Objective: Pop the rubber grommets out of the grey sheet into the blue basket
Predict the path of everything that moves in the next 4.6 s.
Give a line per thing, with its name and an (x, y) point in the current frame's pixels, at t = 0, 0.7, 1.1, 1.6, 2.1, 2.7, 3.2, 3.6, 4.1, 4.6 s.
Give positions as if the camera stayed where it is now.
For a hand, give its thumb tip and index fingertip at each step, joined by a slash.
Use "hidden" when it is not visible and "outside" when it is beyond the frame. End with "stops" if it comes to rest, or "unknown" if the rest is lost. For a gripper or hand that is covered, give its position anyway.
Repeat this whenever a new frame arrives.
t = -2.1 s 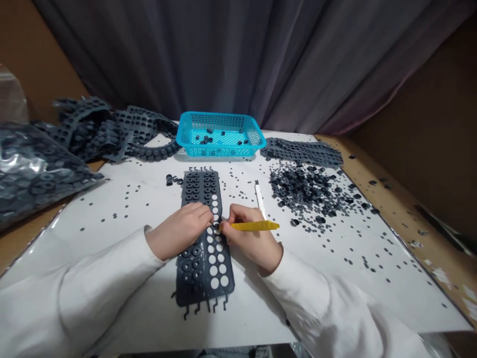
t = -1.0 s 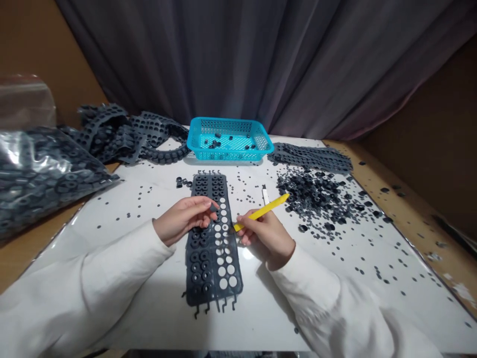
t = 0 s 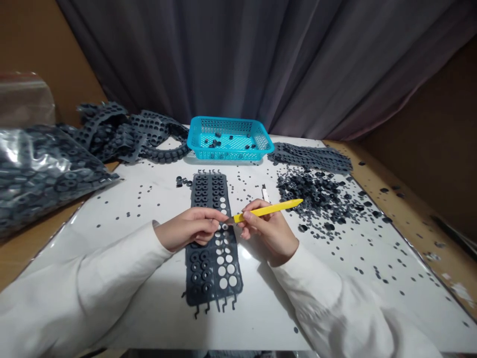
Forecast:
yellow craft knife: (268, 210) (283, 205) (284, 205) (260, 214) (253, 213) (256, 214) (260, 214) (255, 210) (253, 204) (253, 208)
left hand: (222, 229)/(228, 224) (216, 213)/(219, 215) (217, 295)/(219, 296) (211, 216)/(212, 218) (219, 222)/(221, 219) (218, 217)/(216, 222) (213, 197)/(214, 197) (200, 183)/(207, 188) (217, 214)/(219, 212) (216, 209)/(217, 215)
right hand: (243, 212)/(246, 213) (253, 200)/(256, 202) (255, 197)/(258, 201) (230, 213)/(236, 218) (232, 216)/(235, 220) (233, 216)/(236, 220) (231, 211)/(235, 215) (229, 210)/(234, 214) stops

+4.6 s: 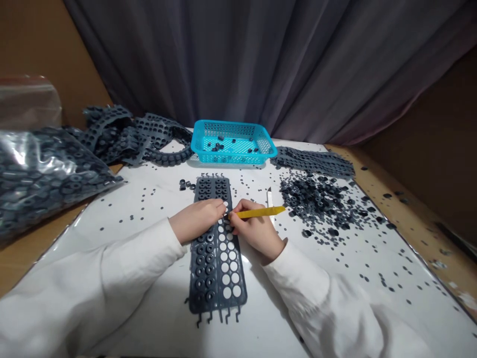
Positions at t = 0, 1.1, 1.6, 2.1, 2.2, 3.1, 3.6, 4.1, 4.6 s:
yellow craft knife: (257, 213) (276, 225) (279, 233) (278, 239) (277, 241) (277, 236) (272, 227) (277, 225) (273, 222)
grey rubber grommet sheet: (215, 243) (215, 243) (215, 243) (215, 243) (215, 243) (215, 243) (215, 243) (215, 243) (214, 263)
left hand: (220, 213)/(220, 219) (225, 220)/(229, 213) (226, 222)/(228, 215) (225, 226)/(226, 218) (225, 226)/(226, 219) (228, 226)/(230, 214) (220, 138)/(221, 134) (234, 231)/(232, 219) (225, 332)/(218, 337)
right hand: (233, 215)/(235, 218) (239, 224)/(240, 222) (239, 227)/(240, 226) (237, 231)/(238, 229) (237, 232)/(237, 230) (241, 219)/(241, 219) (243, 213)/(242, 215) (246, 210)/(248, 215) (242, 218)/(246, 216)

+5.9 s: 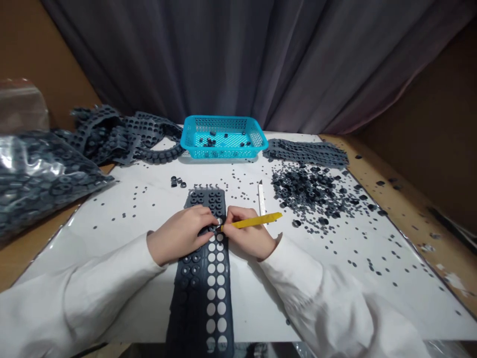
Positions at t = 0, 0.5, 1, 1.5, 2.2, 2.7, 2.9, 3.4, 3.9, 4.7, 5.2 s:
yellow craft knife: (252, 222) (252, 220) (252, 220) (252, 221) (255, 218) (249, 215) (251, 213) (249, 213) (257, 211) stops
left hand: (213, 231)/(217, 227) (211, 226)/(208, 231) (210, 218)/(210, 224) (211, 219)/(215, 220) (209, 228)/(214, 221) (212, 222)/(217, 221) (211, 220)/(209, 225) (205, 201)/(205, 204) (207, 197)/(213, 195) (219, 206)/(218, 212) (211, 192)/(213, 196)
right hand: (226, 226)/(232, 230) (227, 226)/(232, 230) (226, 226)/(232, 230) (227, 225)/(232, 229) (229, 220)/(232, 221) (226, 218)/(230, 222) (226, 218)/(231, 221) (225, 218)/(231, 222) (233, 210)/(239, 215) (232, 210)/(237, 214) (230, 210)/(233, 211)

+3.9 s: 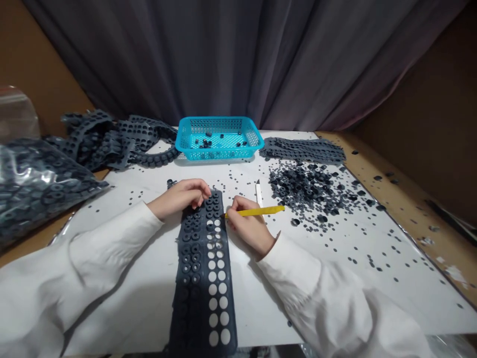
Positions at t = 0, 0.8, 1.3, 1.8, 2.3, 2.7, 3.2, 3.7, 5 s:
left hand: (203, 200)/(209, 197) (216, 208)/(216, 214) (207, 194)/(210, 198) (207, 208)/(205, 205) (188, 209)/(195, 203) (198, 150)/(200, 146) (210, 200)/(214, 201) (209, 216)/(206, 218) (209, 190)/(214, 190)
right hand: (230, 211)/(236, 216) (229, 212)/(234, 216) (227, 212)/(230, 213) (225, 213)/(226, 214) (223, 212)/(227, 215) (223, 213)/(226, 216) (223, 213)/(226, 215) (223, 213)/(227, 214) (230, 206)/(234, 209)

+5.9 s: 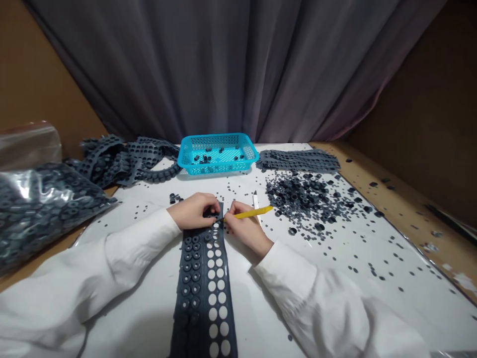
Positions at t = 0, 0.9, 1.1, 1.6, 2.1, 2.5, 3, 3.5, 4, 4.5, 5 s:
left hand: (214, 215)/(218, 213) (208, 195)/(209, 194) (205, 194)/(205, 199) (205, 211)/(209, 215) (205, 218)/(214, 216) (210, 218)/(213, 221) (206, 203)/(206, 205) (206, 156)/(204, 154) (184, 148)/(186, 149) (180, 174)/(181, 175) (196, 157)/(196, 143)

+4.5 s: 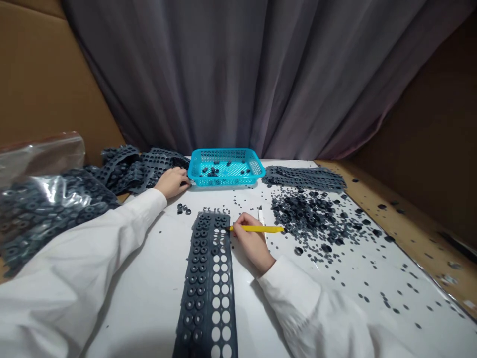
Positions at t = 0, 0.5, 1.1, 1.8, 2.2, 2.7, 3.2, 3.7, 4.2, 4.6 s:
yellow craft knife: (256, 229) (256, 228) (261, 226) (256, 215) (253, 213) (256, 212) (257, 212) (255, 214) (257, 213) (250, 217)
left hand: (189, 185)/(189, 186) (205, 170)/(205, 157) (220, 215)/(220, 216) (219, 222)/(226, 220) (223, 223)/(225, 222) (223, 221)/(223, 224) (224, 221)/(225, 223) (222, 216)/(225, 219) (221, 205)/(222, 202) (216, 200)/(214, 204)
right hand: (235, 225)/(238, 230) (236, 225)/(239, 229) (239, 221)/(242, 226) (235, 217)/(239, 221) (234, 220)/(238, 222) (235, 218)/(238, 221) (235, 217)/(239, 221) (234, 218)/(237, 222) (236, 216)/(238, 217) (231, 219)/(233, 220)

